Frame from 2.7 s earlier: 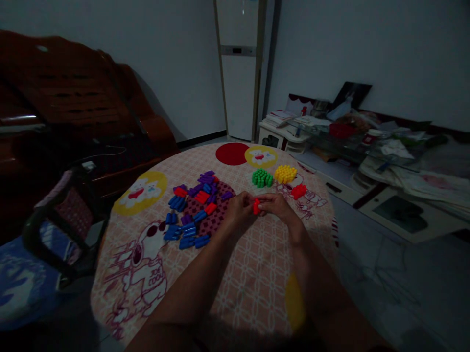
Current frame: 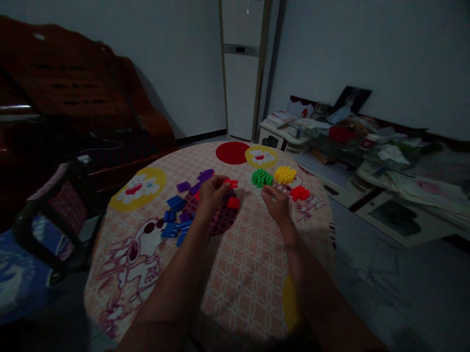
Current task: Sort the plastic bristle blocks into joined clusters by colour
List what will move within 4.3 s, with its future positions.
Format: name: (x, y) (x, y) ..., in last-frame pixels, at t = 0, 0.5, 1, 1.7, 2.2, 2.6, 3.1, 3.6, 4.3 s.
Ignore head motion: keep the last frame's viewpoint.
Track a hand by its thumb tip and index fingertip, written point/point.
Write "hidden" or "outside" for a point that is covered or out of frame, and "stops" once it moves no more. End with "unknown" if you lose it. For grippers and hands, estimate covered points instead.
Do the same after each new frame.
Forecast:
red bristle block: hidden (276, 191) (301, 196) hidden hidden hidden hidden hidden hidden
red bristle block: (215, 179) (215, 179) (215, 179) (215, 179) (239, 193) (260, 206) (296, 195) (303, 199) hidden
right hand: (263, 194)/(261, 189) (280, 191)/(278, 190) (304, 195)/(301, 195) (282, 190)/(280, 193) (277, 192)/(275, 195) (260, 198)/(259, 202) (298, 189)/(297, 191) (308, 194)/(306, 197) (311, 189)/(307, 196)

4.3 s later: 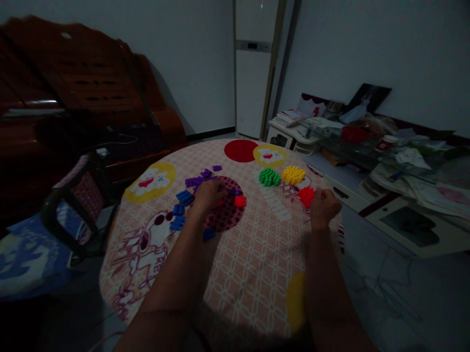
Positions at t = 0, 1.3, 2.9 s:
red bristle block: (240, 201) (271, 198) hidden
red bristle block: (209, 192) (209, 192) (237, 191)
left hand: (224, 193)/(225, 191) (266, 208)/(264, 197) (233, 194)/(236, 188)
right hand: (319, 190)/(315, 197) (276, 198)/(273, 193) (264, 197)/(262, 196)

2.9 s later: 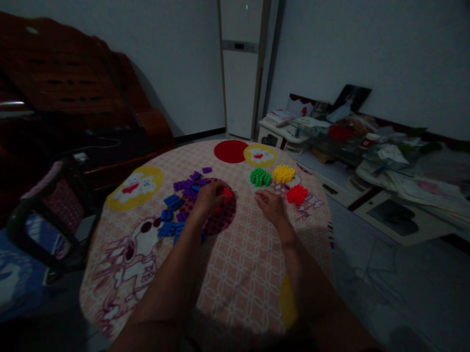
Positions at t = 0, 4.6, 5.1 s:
left hand: (224, 196)/(226, 190) (278, 209)/(278, 186) (233, 206)/(236, 198)

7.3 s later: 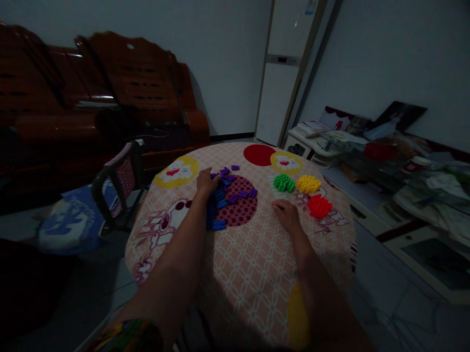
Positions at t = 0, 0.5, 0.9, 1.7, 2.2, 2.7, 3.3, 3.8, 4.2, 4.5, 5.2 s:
purple bristle block: hidden hidden hidden (272, 200) (290, 200) stops
purple bristle block: hidden hidden hidden (264, 210) (267, 211) (278, 201) (286, 200) stops
purple bristle block: hidden hidden hidden hidden (233, 202) (233, 202) (233, 202) (233, 202) (236, 200) (238, 198) (275, 198)
left hand: (218, 176)/(212, 170) (236, 196)/(237, 189) (253, 199)/(253, 193) (270, 202)/(269, 204) (269, 211)/(267, 206) (282, 208)/(283, 196) (289, 206)/(290, 194) (279, 200)/(280, 190) (242, 205)/(238, 195) (238, 205)/(239, 196) (276, 206)/(280, 203)
right hand: (274, 207)/(270, 208) (274, 206)/(270, 208) (274, 206)/(270, 207) (277, 201)/(278, 205) (288, 201)/(289, 203) (288, 202)/(288, 202) (293, 200)/(289, 201) (295, 198)/(291, 204) (294, 197)/(291, 202) (293, 198)/(291, 203) (299, 198)/(293, 206)

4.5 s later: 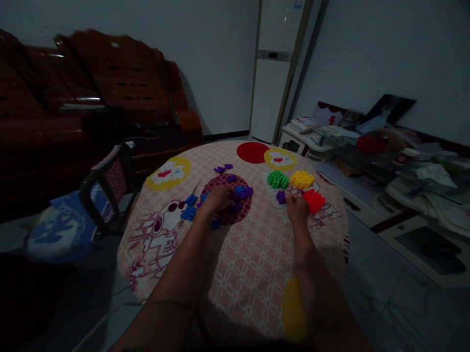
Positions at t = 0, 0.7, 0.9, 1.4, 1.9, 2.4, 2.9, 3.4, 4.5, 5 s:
purple bristle block: (231, 197) (269, 195) (272, 197) (277, 196) (277, 197) (277, 197) hidden hidden hidden hidden
purple bristle block: (219, 170) (219, 170) (219, 170) (219, 170) (219, 170) (222, 173) (271, 196) (284, 200) (287, 200) hidden
purple bristle block: hidden hidden hidden hidden hidden hidden (236, 205) (236, 205) (236, 205) (247, 204)
left hand: (232, 204)/(233, 195) (270, 203)/(274, 200) (272, 204)/(274, 196) (276, 203)/(278, 191) (242, 173)/(239, 160) (222, 180)/(224, 177) (271, 204)/(272, 193) (278, 210)/(283, 194) (268, 206)/(273, 202) (256, 196)/(260, 191)

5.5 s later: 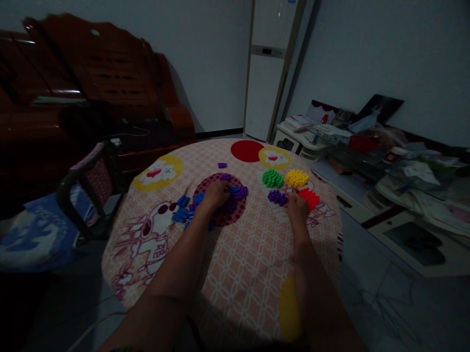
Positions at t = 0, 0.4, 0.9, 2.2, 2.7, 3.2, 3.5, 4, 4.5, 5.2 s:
purple bristle block: (252, 202) (260, 201) (271, 199) (276, 202) hidden hidden hidden hidden hidden hidden
purple bristle block: (239, 195) (239, 195) (239, 195) (239, 195) (246, 196) (254, 197) (258, 197) (266, 199) (267, 200) (270, 201)
purple bristle block: (245, 191) (245, 191) (245, 191) (245, 191) (245, 191) (245, 191) (245, 191) (245, 191) (245, 191) (255, 196)
left hand: (228, 194)/(232, 188) (259, 206)/(265, 200) (266, 204)/(271, 198) (274, 212)/(278, 212) (247, 197)/(251, 192) (239, 199)/(241, 194) (258, 201)/(259, 197) (267, 207)/(268, 198) (265, 205)/(268, 195) (256, 198)/(255, 194)

